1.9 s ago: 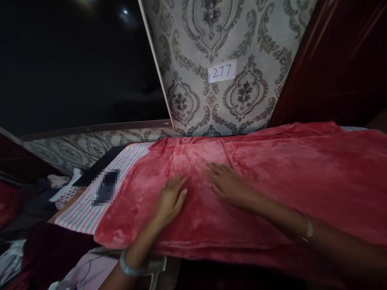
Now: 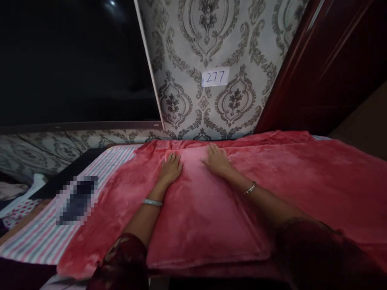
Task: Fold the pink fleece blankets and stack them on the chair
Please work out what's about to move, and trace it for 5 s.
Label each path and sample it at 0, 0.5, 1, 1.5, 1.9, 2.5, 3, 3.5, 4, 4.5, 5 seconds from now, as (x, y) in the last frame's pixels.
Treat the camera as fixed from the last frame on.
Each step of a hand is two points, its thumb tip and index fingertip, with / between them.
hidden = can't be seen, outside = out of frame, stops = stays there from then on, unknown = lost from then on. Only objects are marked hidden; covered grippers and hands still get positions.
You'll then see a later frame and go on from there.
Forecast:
left hand: (181, 164)/(179, 156) (182, 163)/(179, 156) (191, 215)/(191, 191) (196, 233)/(197, 206) (199, 238)/(197, 205) (198, 244)/(198, 210) (184, 173)/(182, 163) (183, 174)/(180, 163) (176, 176)/(174, 166) (174, 173)/(174, 164) (165, 172)/(164, 164)
right hand: (201, 161)/(207, 148) (212, 183)/(217, 168) (195, 239)/(196, 199) (234, 239)/(228, 208) (195, 197)/(190, 177) (208, 190)/(210, 172) (189, 169)/(187, 160) (200, 163)/(203, 153) (176, 166)/(176, 157) (203, 161)/(207, 151) (168, 194)/(170, 177)

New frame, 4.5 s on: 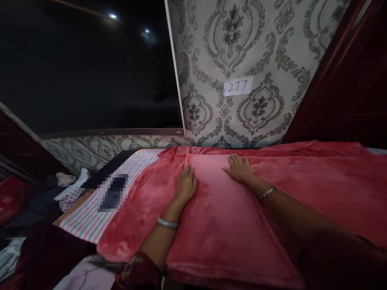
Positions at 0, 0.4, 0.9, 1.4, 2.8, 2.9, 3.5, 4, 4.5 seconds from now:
left hand: (193, 177)/(193, 168) (185, 175)/(184, 168) (187, 175)/(185, 167) (185, 203)/(179, 185) (184, 158)/(185, 159) unknown
right hand: (223, 167)/(227, 158) (188, 196)/(189, 180) (233, 196)/(236, 180) (188, 239)/(190, 205) (186, 169)/(184, 161) (185, 170)/(184, 162) (226, 163)/(229, 155) (207, 191)/(208, 174) (249, 194)/(250, 178)

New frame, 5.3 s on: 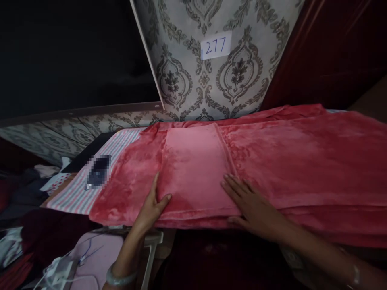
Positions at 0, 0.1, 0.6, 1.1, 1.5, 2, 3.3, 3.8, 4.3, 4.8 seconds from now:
pink fleece blanket: (260, 165) (260, 165) (260, 165) (260, 165) (244, 165) (232, 164) (191, 169) (212, 172) (216, 169) (215, 167)
left hand: (171, 193)/(157, 172) (172, 192)/(157, 172) (165, 190)/(154, 176) (164, 194)/(154, 178) (170, 197)/(154, 176) (173, 203)/(162, 177) (109, 201)/(110, 196) (138, 197)/(135, 181) (178, 201)/(184, 181) (151, 150)/(155, 144)
right hand: (226, 217)/(220, 184) (240, 214)/(235, 183) (217, 185)/(213, 165) (223, 179)/(218, 167) (199, 145)/(192, 137) (185, 139)/(181, 134) (153, 133)/(153, 131) (178, 127)/(177, 125) (179, 138)/(175, 133) (170, 136)/(171, 127)

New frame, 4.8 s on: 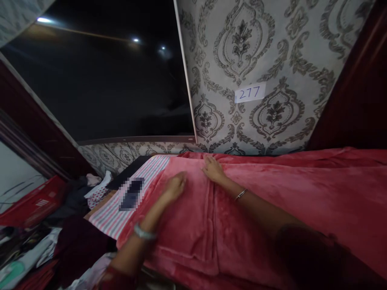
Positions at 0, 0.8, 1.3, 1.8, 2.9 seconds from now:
left hand: (184, 180)/(187, 173) (184, 168)/(179, 161) (185, 164)/(180, 159) (236, 165)/(232, 157) (230, 162)/(227, 158)
right hand: (202, 167)/(203, 158) (201, 172)/(206, 163) (292, 183)/(292, 172) (335, 183)/(331, 174) unknown

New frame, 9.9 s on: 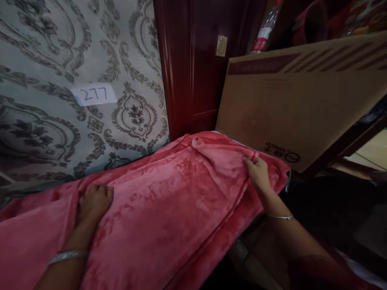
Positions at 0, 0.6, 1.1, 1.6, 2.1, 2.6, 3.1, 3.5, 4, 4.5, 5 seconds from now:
pink fleece blanket: (142, 217) (149, 206) (146, 203) (146, 203) (146, 197) (143, 199) (140, 202) (146, 205) (161, 205) (158, 204) (158, 206)
right hand: (240, 161)/(241, 165) (254, 170)/(253, 171) (255, 174)/(255, 174) (256, 171)/(255, 171) (247, 164)/(252, 170) (248, 168)/(252, 171) (248, 169)/(251, 172) (247, 168)/(249, 172) (218, 150)/(221, 153) (206, 140)/(207, 144) (206, 144)/(207, 145)

